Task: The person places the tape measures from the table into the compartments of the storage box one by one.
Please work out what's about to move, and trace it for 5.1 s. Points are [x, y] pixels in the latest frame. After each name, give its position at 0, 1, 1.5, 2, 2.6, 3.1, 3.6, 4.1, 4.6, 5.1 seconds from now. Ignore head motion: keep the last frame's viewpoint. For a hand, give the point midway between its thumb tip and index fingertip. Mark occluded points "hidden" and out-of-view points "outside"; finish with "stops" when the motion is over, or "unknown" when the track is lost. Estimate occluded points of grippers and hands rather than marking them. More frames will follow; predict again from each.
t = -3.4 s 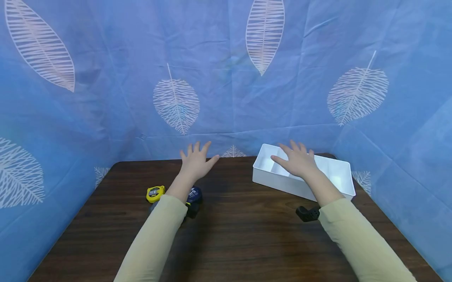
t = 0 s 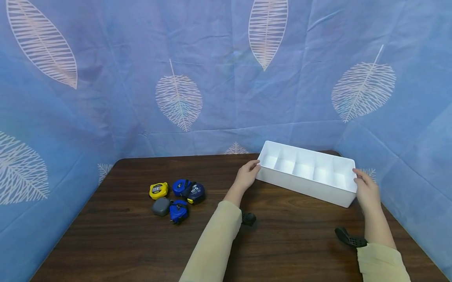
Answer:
white compartment storage box: [306, 171] [305, 172] [304, 173] [302, 175] [301, 178] [299, 181] [297, 185] [294, 187] [289, 190] [284, 193]
left hand: [265, 162] [264, 166] [263, 168] [262, 168] [260, 171] [258, 174] [255, 178] [252, 182] [248, 187] [242, 191]

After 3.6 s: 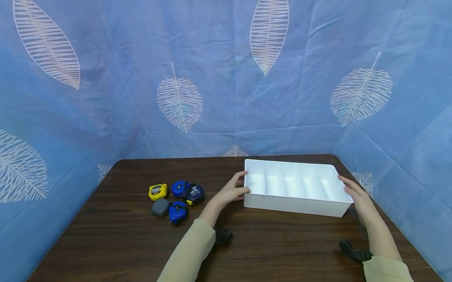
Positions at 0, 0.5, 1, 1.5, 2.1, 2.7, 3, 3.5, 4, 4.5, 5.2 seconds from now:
white compartment storage box: [296, 187] [293, 190] [289, 193] [283, 195] [277, 199] [270, 202] stops
left hand: [255, 180] [252, 184] [247, 189] [241, 193] [235, 198] [227, 203] [225, 205] [224, 206] [223, 206] [217, 201] [203, 190]
right hand: [347, 180] [344, 181] [339, 183] [335, 186] [329, 189] [322, 191] stops

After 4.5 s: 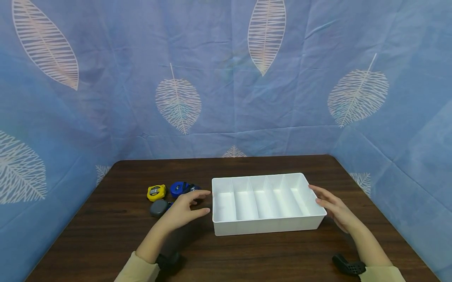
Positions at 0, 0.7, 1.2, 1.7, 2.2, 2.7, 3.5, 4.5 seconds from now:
left hand: [215, 201] [202, 190] [187, 184] [179, 182] [169, 183] [164, 185] [165, 188] [166, 189]

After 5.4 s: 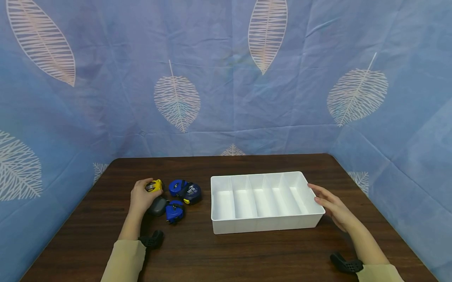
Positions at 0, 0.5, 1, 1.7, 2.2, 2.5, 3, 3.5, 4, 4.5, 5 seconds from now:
yellow tape measure: [153, 186] [153, 185] [155, 182] [159, 179] [165, 178] [169, 179] [175, 179] [180, 179] [185, 180] [193, 183] [202, 187]
left hand: [162, 185] [160, 183] [164, 180] [168, 177] [173, 176] [177, 176] [183, 176] [188, 176] [194, 178] [202, 180] [211, 185]

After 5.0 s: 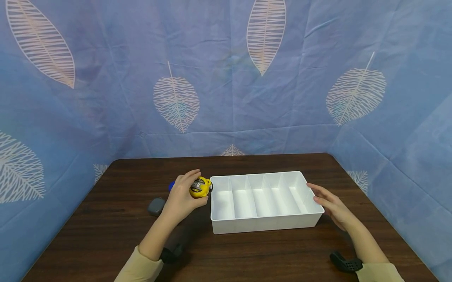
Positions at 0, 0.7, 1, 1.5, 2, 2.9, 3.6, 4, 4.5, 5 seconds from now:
yellow tape measure: [200, 187] [210, 195] [214, 197] [217, 199] [220, 201] [220, 205] [222, 212] stops
left hand: [210, 185] [221, 193] [223, 196] [226, 199] [229, 201] [233, 205] [233, 212] stops

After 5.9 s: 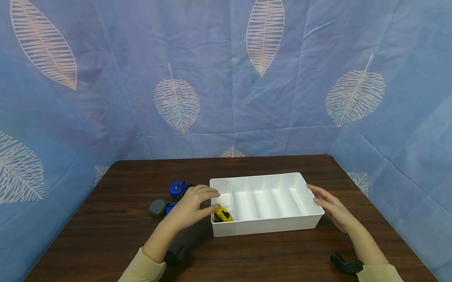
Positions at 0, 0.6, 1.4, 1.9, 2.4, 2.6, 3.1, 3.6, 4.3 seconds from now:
left hand: [225, 202] [218, 197] [210, 192] [207, 192] [207, 192] [205, 193] stops

